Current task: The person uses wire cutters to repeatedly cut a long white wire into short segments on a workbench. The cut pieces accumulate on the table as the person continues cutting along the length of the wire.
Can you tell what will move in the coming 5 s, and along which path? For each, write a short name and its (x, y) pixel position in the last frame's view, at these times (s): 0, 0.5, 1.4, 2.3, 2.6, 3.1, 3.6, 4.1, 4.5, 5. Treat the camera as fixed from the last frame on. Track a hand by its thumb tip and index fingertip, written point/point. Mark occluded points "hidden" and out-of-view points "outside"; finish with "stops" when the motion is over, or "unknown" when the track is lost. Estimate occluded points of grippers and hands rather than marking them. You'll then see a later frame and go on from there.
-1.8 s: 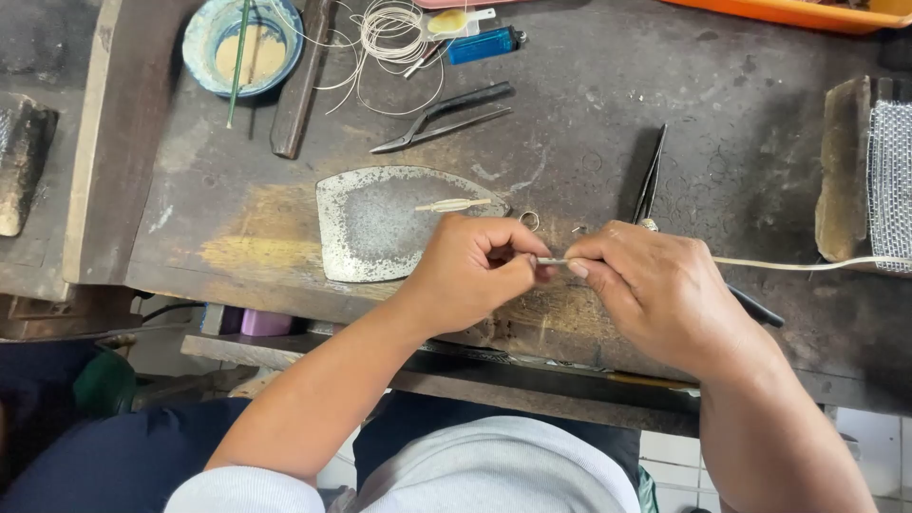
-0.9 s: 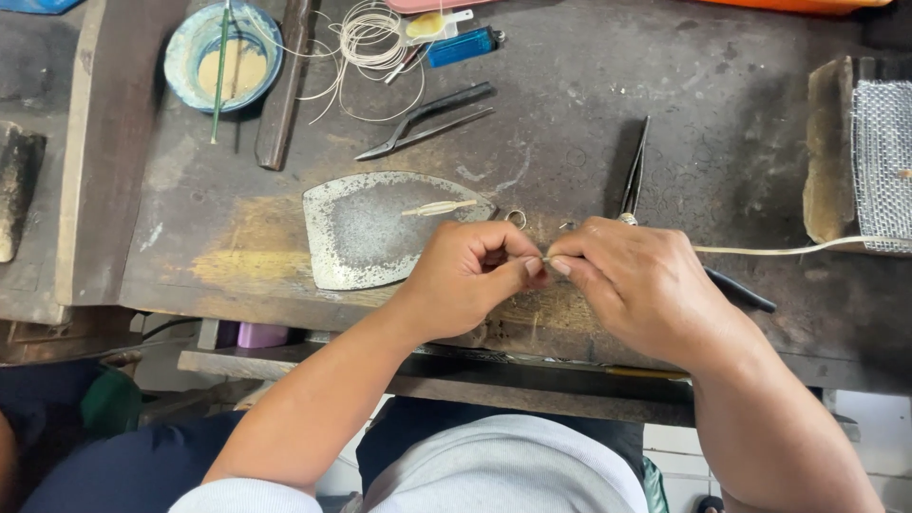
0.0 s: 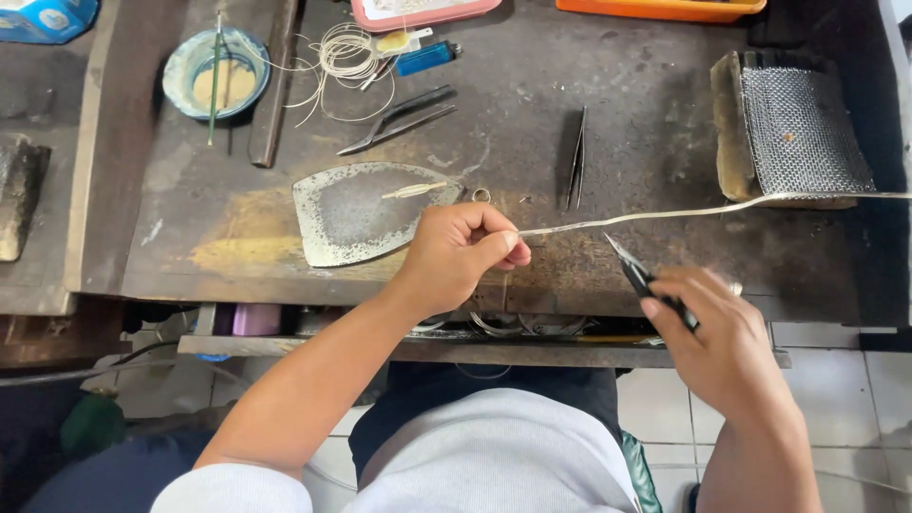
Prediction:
long white flat wire: (712, 211) (733, 252) (728, 270) (706, 263) (695, 256) (713, 250) (709, 246) (698, 250) (699, 254) (703, 257)
black-handled wire cutters: (646, 281) (574, 350) (570, 356) (561, 356) (562, 354) (623, 274) (611, 262) (589, 261) stops
left hand: (512, 238)/(516, 255) (527, 301)/(529, 316) (537, 329)/(543, 337) (529, 324)/(520, 334) (529, 316)/(519, 328) (527, 313)/(522, 323) (437, 247)/(439, 240) (430, 247)/(439, 229) (435, 249)/(445, 233) (457, 266)/(463, 263)
right hand: (650, 305)/(651, 289) (553, 356)/(591, 392) (555, 361)/(549, 368) (550, 358)/(569, 389) (551, 359)/(584, 395) (615, 291)/(620, 277) (600, 278)/(612, 270) (581, 281)/(597, 271) (580, 282)/(589, 269) (580, 288)/(603, 285)

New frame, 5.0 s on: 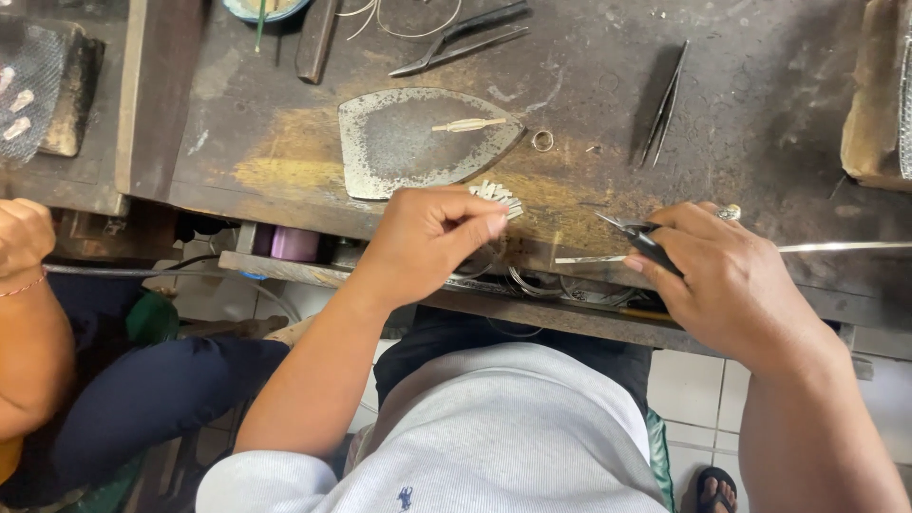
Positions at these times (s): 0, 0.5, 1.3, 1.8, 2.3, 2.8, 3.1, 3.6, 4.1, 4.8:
long white flat wire: (798, 248) (791, 263) (795, 265) (770, 261) (763, 259) (761, 264) (760, 262) (769, 272) (789, 268) (800, 269)
black-handled wire cutters: (647, 241) (626, 257) (608, 269) (584, 244) (575, 246) (575, 251) (579, 247) (576, 250) (579, 248) (590, 245)
left hand: (500, 222)/(508, 220) (549, 283)/(549, 291) (559, 276)/(551, 289) (551, 269)/(541, 287) (555, 272)/(541, 292) (541, 273)/(556, 269) (542, 274)/(557, 262) (544, 273)/(558, 276) (558, 275)/(555, 283) (562, 278)/(555, 283)
right hand: (636, 264)/(663, 263) (619, 279)/(641, 272) (601, 288)/(594, 282) (577, 267)/(602, 271) (570, 266)/(606, 276) (577, 267)/(590, 273) (577, 268)/(592, 271) (576, 269)/(592, 277) (577, 272)/(595, 278) (589, 272)/(604, 275)

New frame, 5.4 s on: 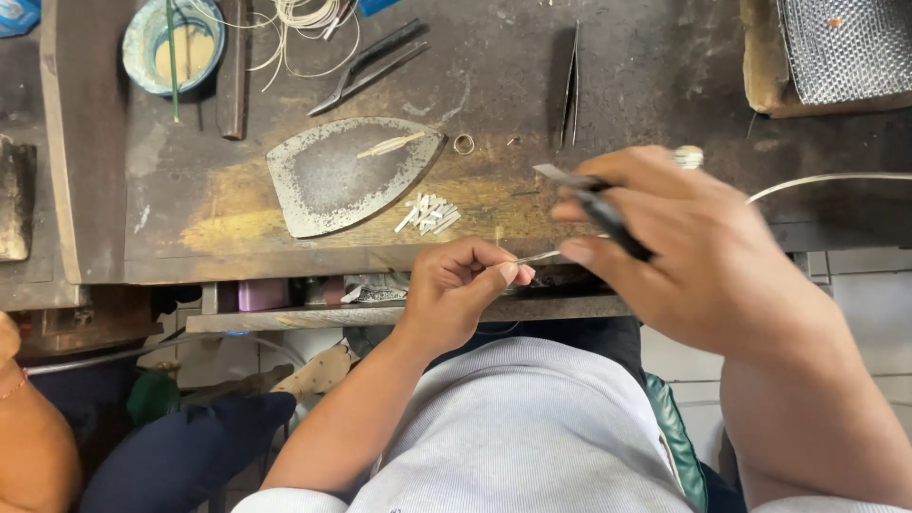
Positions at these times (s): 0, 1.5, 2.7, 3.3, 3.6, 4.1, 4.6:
long white flat wire: (762, 194) (739, 253) (744, 170) (737, 182) (733, 185) (732, 186) (725, 189)
black-handled wire cutters: (601, 204) (570, 339) (580, 170) (571, 200) (569, 215) (567, 218) (558, 217)
short thin gray metal piece: hidden (554, 299) (405, 201) (490, 244) (525, 240) hidden hidden
left hand: (514, 265)/(517, 276) (542, 307)/(534, 318) (396, 212)/(404, 206) (484, 252)/(488, 245) (519, 246)/(521, 253) (540, 246)/(531, 257) (548, 248)/(535, 262)
right hand: (573, 240)/(566, 216) (550, 337)/(562, 369) (581, 189)/(601, 185) (574, 220)/(589, 206) (571, 234)/(585, 228) (568, 232)/(573, 234) (565, 234)/(579, 238)

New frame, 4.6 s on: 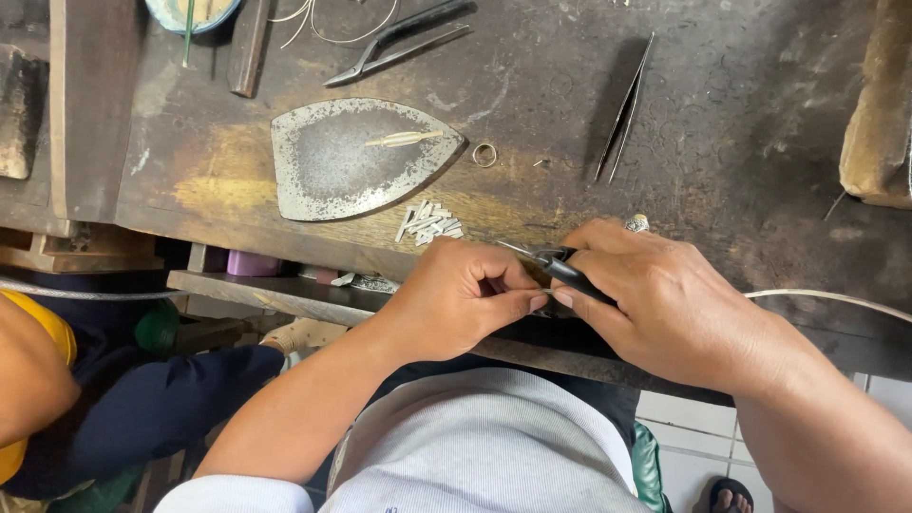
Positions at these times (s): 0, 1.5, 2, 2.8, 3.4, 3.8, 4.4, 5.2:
long white flat wire: (767, 292) (763, 303) (763, 301) (846, 296) (880, 301) (888, 298) (894, 306) (864, 386)
black-handled wire cutters: (563, 268) (557, 275) (556, 277) (560, 277) (569, 274) (561, 279) (556, 280) (597, 411)
left hand: (543, 300)/(524, 313) (527, 298)/(548, 298) (529, 304)/(541, 309) (547, 300)/(546, 305) (547, 295)/(551, 307) (567, 307)/(563, 311) (558, 306)/(561, 317) (568, 360)/(573, 359)
right hand: (564, 291)/(582, 295) (560, 293)/(585, 301) (565, 298)/(566, 301) (568, 304)/(592, 300) (576, 304)/(600, 294) (575, 300)/(589, 298) (576, 305)/(591, 297) (578, 407)/(586, 461)

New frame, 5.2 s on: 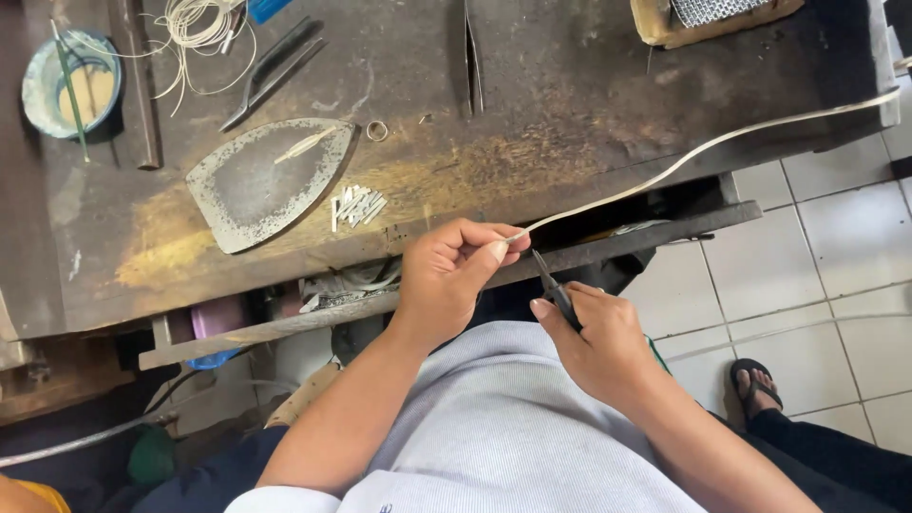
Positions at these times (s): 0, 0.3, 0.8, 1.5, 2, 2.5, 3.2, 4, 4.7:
long white flat wire: (701, 148) (705, 152) (698, 155) (717, 142) (736, 126) (548, 210) (554, 212) (611, 201) (578, 210)
black-handled wire cutters: (557, 294) (544, 293) (542, 291) (534, 284) (563, 193) (577, 186) (583, 192) (499, 255) (569, 110)
short thin gray metal piece: hidden hidden hidden hidden hidden (330, 212) (279, 196) (276, 207) (276, 207)
left hand: (503, 247)/(508, 246) (509, 252)/(511, 252) (511, 254)/(514, 254) (498, 242)/(494, 246) (499, 236)/(494, 246) (317, 220)/(323, 212) (264, 199)/(263, 202) (461, 268)/(478, 263) (449, 255)/(470, 268)
right hand: (540, 297)/(567, 339) (525, 291)/(548, 329) (523, 289)/(544, 328) (523, 285)/(551, 329) (560, 210)/(571, 202) (566, 204)/(587, 193) (573, 211)/(588, 198) (500, 264)/(506, 259) (565, 127)/(613, 117)

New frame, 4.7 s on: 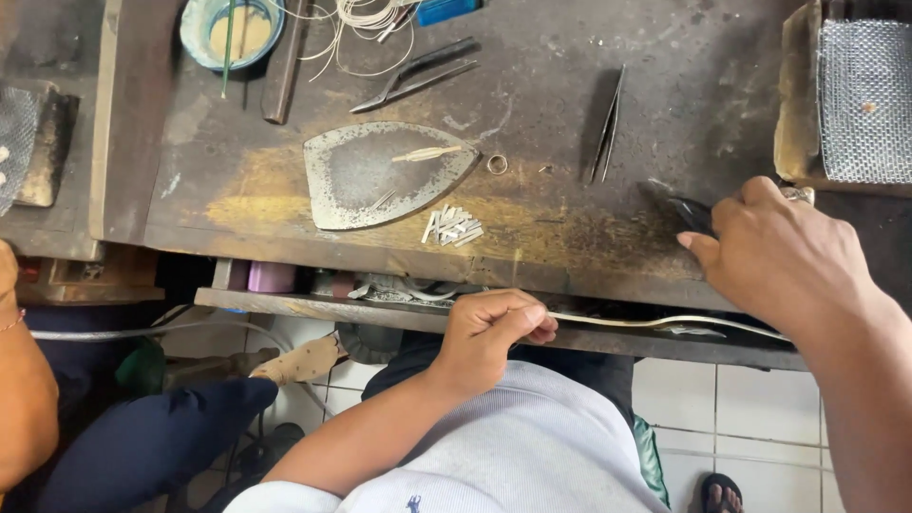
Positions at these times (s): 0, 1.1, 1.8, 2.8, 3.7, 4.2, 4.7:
long white flat wire: (684, 318) (752, 334) (756, 341) (772, 352) (799, 365) (726, 321) (718, 341)
left hand: (538, 310)/(552, 328) (538, 312)/(565, 324) (576, 312)/(586, 305) (580, 322)/(589, 309) (524, 314)/(535, 319) (513, 288)/(526, 297) (574, 329)/(589, 305)
right hand: (684, 229)/(728, 233) (610, 334)/(591, 318) (614, 324)/(599, 321) (626, 325)/(609, 319) (647, 319)/(646, 308) (737, 336)/(748, 326) (736, 353)/(734, 353)

